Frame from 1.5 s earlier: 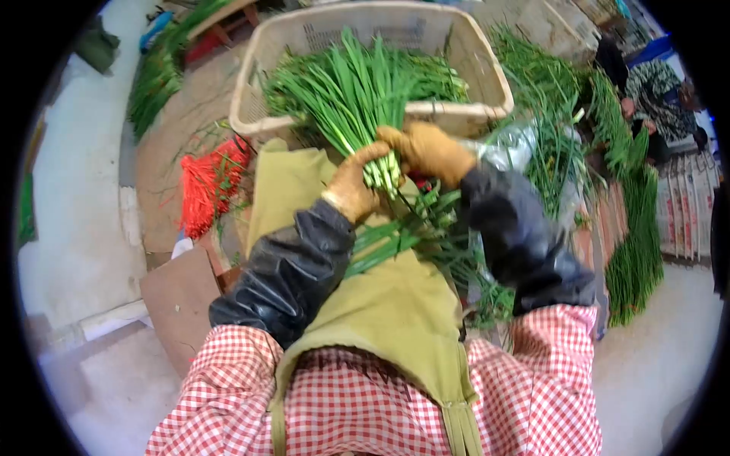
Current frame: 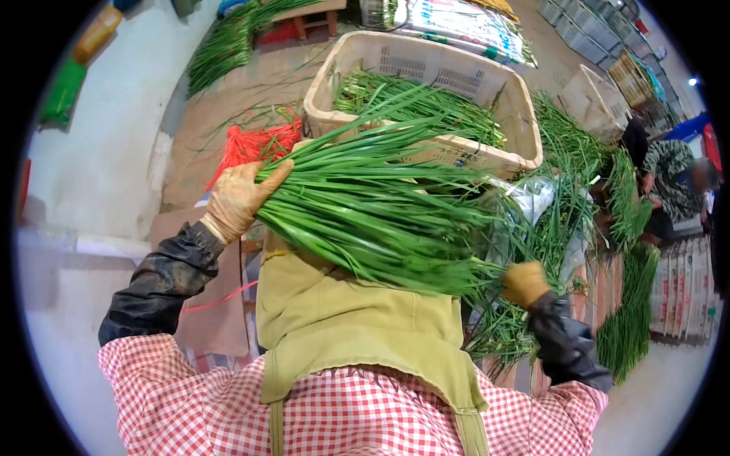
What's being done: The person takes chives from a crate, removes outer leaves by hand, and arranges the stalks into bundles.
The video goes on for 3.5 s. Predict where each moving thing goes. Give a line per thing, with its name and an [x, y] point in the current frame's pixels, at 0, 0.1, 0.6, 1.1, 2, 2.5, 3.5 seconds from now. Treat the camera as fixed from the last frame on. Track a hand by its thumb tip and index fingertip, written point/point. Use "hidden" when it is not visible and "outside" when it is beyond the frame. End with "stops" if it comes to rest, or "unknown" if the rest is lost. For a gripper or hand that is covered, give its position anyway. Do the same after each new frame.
bunch of green chives: [365, 205] [367, 206] [335, 230] [325, 203] [452, 256] [485, 194] [201, 331]
left hand: [266, 188]/[295, 161] [271, 181]/[300, 158] [273, 169]/[305, 151] [272, 218]/[250, 178] [458, 210]/[464, 220] [494, 201]/[509, 187] [208, 325]/[209, 312]
right hand: [497, 281]/[505, 273] [537, 261]/[545, 255] [337, 213]/[336, 156] [339, 249]/[367, 174] [446, 246]/[461, 225] [466, 220]/[511, 172] [200, 339]/[210, 333]

